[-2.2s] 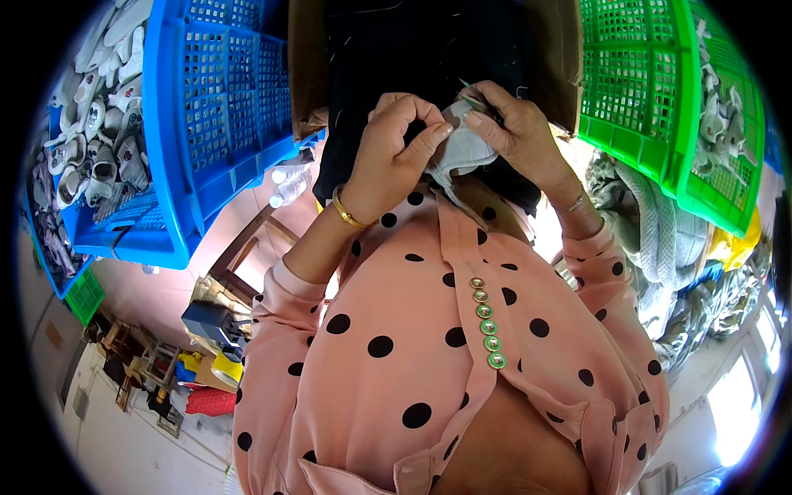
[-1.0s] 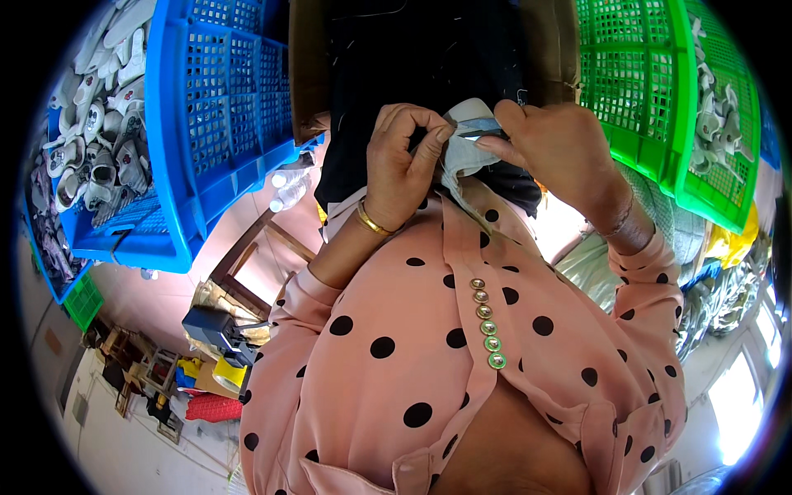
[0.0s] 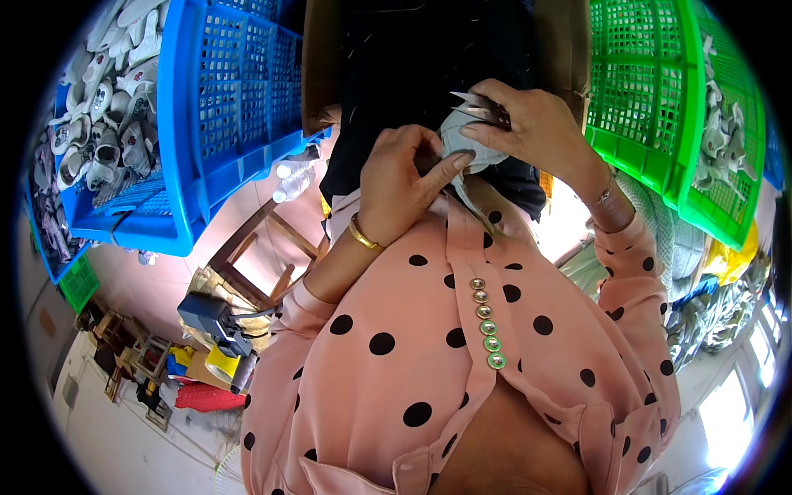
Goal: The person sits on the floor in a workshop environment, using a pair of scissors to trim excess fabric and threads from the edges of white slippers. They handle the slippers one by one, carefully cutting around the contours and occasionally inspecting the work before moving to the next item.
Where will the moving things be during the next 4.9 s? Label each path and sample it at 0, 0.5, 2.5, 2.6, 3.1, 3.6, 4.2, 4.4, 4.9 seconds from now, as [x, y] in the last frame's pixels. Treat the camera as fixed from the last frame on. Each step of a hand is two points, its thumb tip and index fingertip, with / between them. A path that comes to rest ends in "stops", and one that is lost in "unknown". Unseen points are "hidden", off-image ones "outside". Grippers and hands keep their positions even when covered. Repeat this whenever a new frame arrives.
small white slipper with strap: [468, 142] [468, 151] [469, 156] [466, 157] [484, 165] [480, 172] [457, 156] [456, 171] [460, 214]
small metal scissors: [485, 109] [490, 112] [501, 126] [507, 133] [524, 142] [488, 136] [511, 85] [512, 128] [530, 154]
left hand: [457, 153]/[438, 151] [420, 109]/[421, 125] [451, 145]/[423, 146] [459, 133]/[432, 154] [475, 118]/[455, 150] [473, 127]/[455, 155] [434, 146]/[433, 128] [446, 139]/[447, 128] [444, 164]/[453, 158]
right hand: [464, 133]/[482, 101] [469, 135]/[483, 108] [480, 143]/[490, 112] [487, 144]/[493, 111] [509, 153]/[538, 141] [493, 147]/[523, 143] [488, 100]/[513, 90] [484, 150]/[494, 122] [504, 176]/[514, 149]

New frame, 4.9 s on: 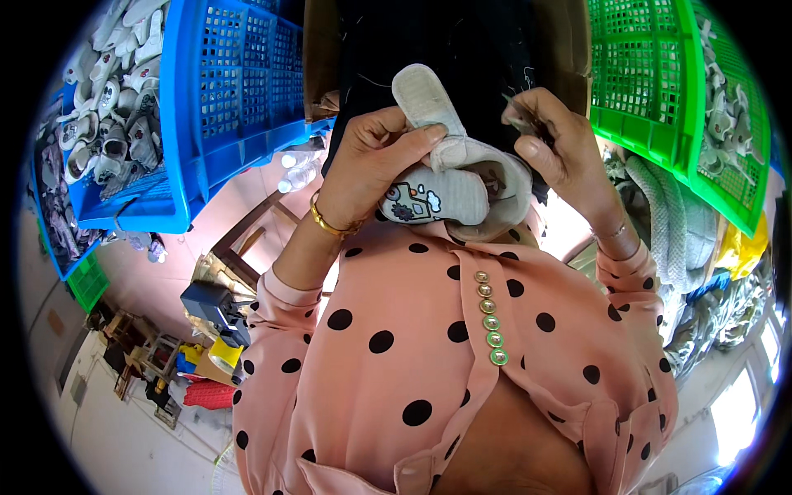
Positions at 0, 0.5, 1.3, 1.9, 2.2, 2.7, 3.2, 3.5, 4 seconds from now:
small metal scissors: [527, 119] [498, 126] [535, 100] [490, 130] [485, 130] [500, 128] [486, 130] [484, 116] [487, 130]
left hand: [439, 131]/[449, 127] [451, 136]/[460, 127] [439, 126]/[449, 125] [431, 123]/[438, 127] [432, 125]/[443, 127] [427, 124]/[438, 128] [432, 113]/[435, 138] [440, 119]/[444, 138] [430, 134]/[441, 139]
right hand: [502, 141]/[511, 116] [480, 147]/[489, 132] [506, 111]/[512, 107] [480, 146]/[521, 136] [477, 146]/[518, 135] [487, 142]/[528, 133] [474, 147]/[515, 120] [457, 139]/[468, 132] [474, 155]/[502, 125]

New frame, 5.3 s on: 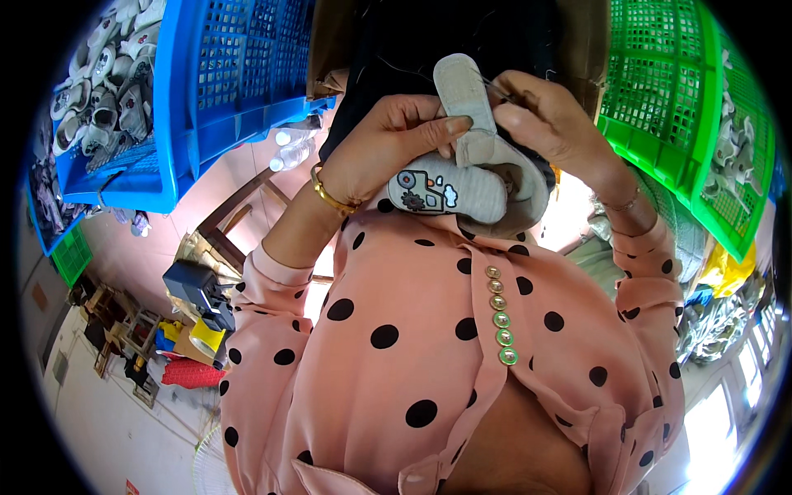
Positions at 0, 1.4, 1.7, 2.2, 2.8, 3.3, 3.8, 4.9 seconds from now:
small white slipper with strap: [465, 179] [478, 174] [476, 178] [477, 176] [498, 106] [512, 102] [497, 140] [485, 186]
small metal scissors: [507, 98] [524, 112] [522, 119] [523, 109] [574, 87] [594, 59] [563, 79] [625, 50]
left hand: [460, 125]/[466, 138] [465, 108]/[470, 117] [464, 113]/[470, 121] [469, 116]/[476, 133] [479, 112]/[480, 89] [524, 91]/[503, 52] [482, 66]/[485, 69] [472, 96]/[471, 120]
right hand: [486, 111]/[490, 114] [511, 135]/[562, 122] [509, 137]/[561, 127] [497, 109]/[527, 86] [528, 84]/[558, 56] [550, 65]/[544, 65] [538, 100]/[586, 80] [645, 40]/[598, 87]

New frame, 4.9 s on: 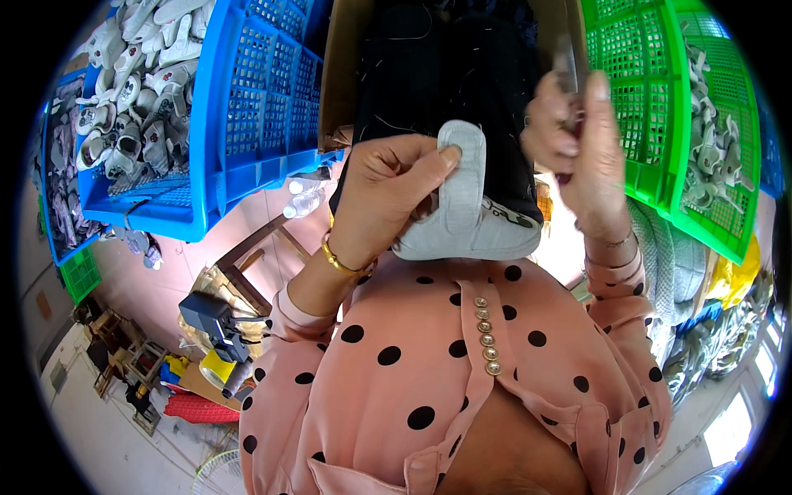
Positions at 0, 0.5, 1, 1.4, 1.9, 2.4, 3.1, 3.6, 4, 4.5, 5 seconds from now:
small white slipper with strap: [465, 223] [459, 208] [464, 210] [459, 201] [460, 201] [462, 201] [469, 215] [461, 206] [465, 179] [467, 165] [457, 185]
small metal scissors: [570, 89] [508, 137] [503, 136] [513, 140] [509, 141] [511, 145] [506, 151] [497, 139] [510, 105] [521, 81] [519, 93]
left hand: [450, 149]/[452, 169] [436, 138]/[444, 149] [443, 144]/[451, 146] [434, 137]/[440, 153] [438, 138]/[444, 151] [431, 132]/[435, 157] [441, 142]/[446, 161] [446, 135]/[455, 153] [447, 110]/[459, 123] [451, 127]/[451, 123] [442, 145]/[448, 141]
right hand: [586, 75]/[552, 127] [493, 159]/[543, 150] [493, 149]/[541, 149] [497, 161]/[539, 144] [485, 160]/[538, 155] [494, 166]/[544, 156] [500, 168]/[544, 163] [472, 159]/[486, 140] [473, 126]/[486, 127] [487, 89]/[482, 114] [486, 112]/[522, 104]

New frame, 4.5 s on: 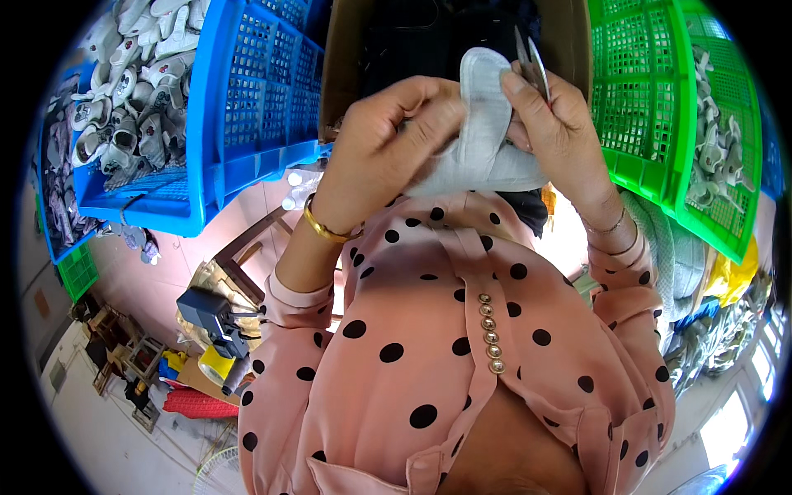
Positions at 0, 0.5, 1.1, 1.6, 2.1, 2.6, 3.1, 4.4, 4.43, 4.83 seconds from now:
small white slipper with strap: [478, 158] [466, 179] [473, 181] [474, 187] [479, 193] [492, 167] [488, 148] [475, 113] [477, 111] [470, 127]
small metal scissors: [535, 74] [532, 87] [504, 128] [503, 132] [512, 131] [529, 83] [529, 64] [558, 78] [565, 78] [554, 142]
left hand: [464, 118]/[462, 114] [452, 137]/[457, 133] [459, 133]/[472, 129] [460, 141]/[477, 137] [463, 148]/[474, 143] [464, 122]/[464, 127] [470, 130]/[462, 117] [467, 181]/[487, 163] [464, 182]/[485, 163] [464, 183]/[453, 137]
right hand: [501, 81]/[494, 107] [498, 104]/[534, 97] [495, 147]/[545, 134] [494, 152]/[539, 138] [503, 144]/[534, 141] [500, 98]/[494, 121] [491, 77]/[498, 88] [542, 82]/[523, 83] [540, 84]/[524, 82] [519, 143]/[528, 104]

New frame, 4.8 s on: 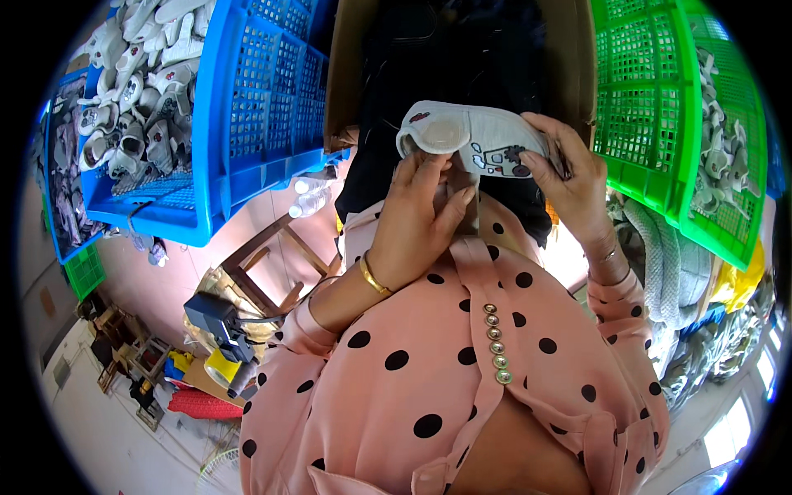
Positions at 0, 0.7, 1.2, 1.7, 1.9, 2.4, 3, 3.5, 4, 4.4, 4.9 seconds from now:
small white slipper with strap: [473, 139] [481, 156] [470, 167] [465, 168] [464, 168] [464, 167] [465, 168] [475, 163] [475, 161] [452, 173] [457, 173]
small metal scissors: [557, 153] [569, 166] [530, 180] [502, 186] [502, 186] [500, 184] [509, 173] [495, 184] [485, 182] [474, 187] [485, 165]
left hand: [467, 195]/[456, 149] [441, 207]/[448, 190] [442, 198]/[454, 191] [443, 199]/[451, 196] [443, 199]/[451, 196] [445, 199]/[453, 197] [444, 206]/[445, 185] [456, 190]/[458, 180] [452, 176]/[448, 175] [394, 159]/[394, 143] [432, 186]/[435, 172]
right hand: [522, 155]/[531, 115] [537, 170]/[535, 136] [515, 192]/[539, 173] [490, 202]/[530, 191] [492, 202]/[529, 189] [489, 200]/[527, 190] [498, 183]/[519, 184] [492, 196]/[525, 190] [483, 193]/[516, 186] [477, 190]/[467, 164] [473, 178]/[469, 157]

